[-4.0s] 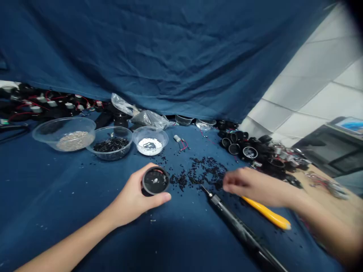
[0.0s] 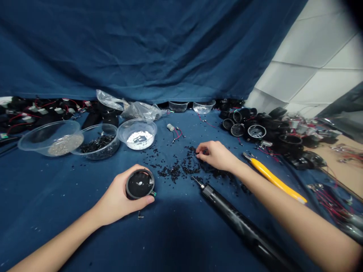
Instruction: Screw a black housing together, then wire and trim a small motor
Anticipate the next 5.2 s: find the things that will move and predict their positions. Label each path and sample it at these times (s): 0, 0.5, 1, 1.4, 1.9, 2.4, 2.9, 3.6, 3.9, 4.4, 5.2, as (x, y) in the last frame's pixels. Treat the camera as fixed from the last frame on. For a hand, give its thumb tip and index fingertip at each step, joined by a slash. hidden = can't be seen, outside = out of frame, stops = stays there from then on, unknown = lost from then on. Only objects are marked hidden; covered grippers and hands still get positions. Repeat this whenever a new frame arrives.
right hand: (199, 156)/(198, 156) (200, 144)/(200, 147) (204, 148)/(202, 148) (203, 149)/(201, 150) (203, 148)/(202, 150) (203, 149)/(201, 150) (204, 147)/(202, 149) (205, 148)/(203, 148) (205, 148)/(203, 148) (215, 133)/(220, 135) (213, 130)/(213, 130)

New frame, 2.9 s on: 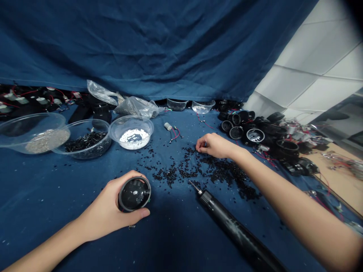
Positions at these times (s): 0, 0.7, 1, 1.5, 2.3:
right hand: (202, 149)/(199, 151) (203, 150)/(200, 151) (202, 151)/(200, 151) (214, 136)/(219, 138) (212, 133)/(211, 133)

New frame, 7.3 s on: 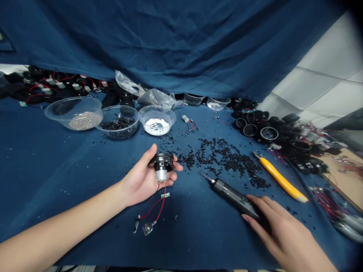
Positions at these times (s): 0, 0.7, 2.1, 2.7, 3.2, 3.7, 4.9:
round black housing with wired motor: (163, 163) (169, 191) (201, 198) (176, 183) (176, 182) (177, 179) (172, 166)
black electric screwdriver: (238, 201) (245, 212) hidden hidden (257, 143) (249, 145) hidden
left hand: (159, 143)/(176, 159) (177, 179)/(189, 180) outside/(219, 202) (200, 195)/(186, 168) (198, 193)/(186, 169) (191, 190)/(186, 171) (187, 176)/(182, 162)
right hand: (245, 216)/(245, 199) (273, 225)/(234, 219) unknown

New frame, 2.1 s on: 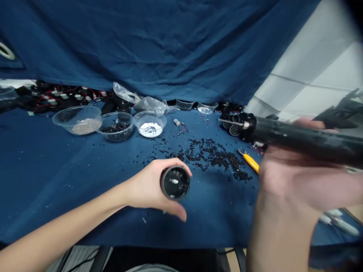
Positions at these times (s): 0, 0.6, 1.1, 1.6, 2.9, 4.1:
round black housing with wired motor: (175, 182) (159, 175) (160, 174) (162, 174) (159, 164) (160, 164)
black electric screwdriver: hidden hidden (198, 135) (188, 136) hidden (195, 125)
left hand: (188, 233)/(189, 185) (178, 183)/(168, 163) (177, 182)/(168, 164) (174, 182)/(170, 167) (171, 171)/(167, 160) (172, 170)/(169, 159)

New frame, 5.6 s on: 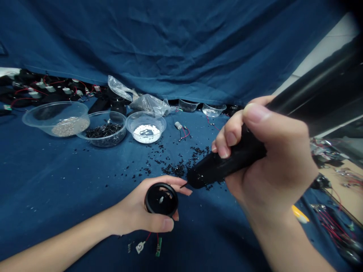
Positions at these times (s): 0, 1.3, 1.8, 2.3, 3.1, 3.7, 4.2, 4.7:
round black housing with wired motor: (162, 200) (163, 201) (164, 201) (162, 201) (162, 215) (162, 217) (161, 217) (161, 221)
black electric screwdriver: (261, 132) (276, 126) (279, 128) (271, 135) (219, 171) (218, 171) (214, 177) (217, 178)
left hand: (173, 229)/(186, 184) (180, 224)/(183, 177) (180, 226)/(183, 176) (178, 228)/(183, 175) (182, 251)/(179, 214) (182, 254)/(179, 214) (180, 251)/(179, 212) (178, 262)/(179, 220)
right hand: (239, 105)/(253, 126) (218, 116)/(233, 123) (213, 119)/(230, 124) (233, 116)/(255, 135) (230, 113)/(234, 141) (216, 138)/(229, 138) (205, 129)/(233, 145) (204, 125)/(229, 144)

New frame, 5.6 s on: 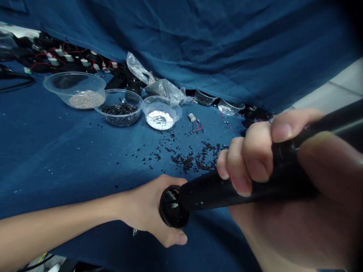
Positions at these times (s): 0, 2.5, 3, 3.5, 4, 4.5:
round black housing with wired motor: (174, 206) hidden (60, 144) stops
black electric screwdriver: (264, 172) (265, 176) (240, 176) (193, 173) (176, 167) (176, 167)
small silver motor with wires: (192, 118) (192, 118) (192, 118) (191, 123) (190, 133) (185, 210)
left hand: (184, 247)/(183, 217) (54, 158)/(79, 142) (188, 147)/(190, 146) (198, 124)/(199, 119) (197, 140)/(194, 132) (186, 218)/(184, 212)

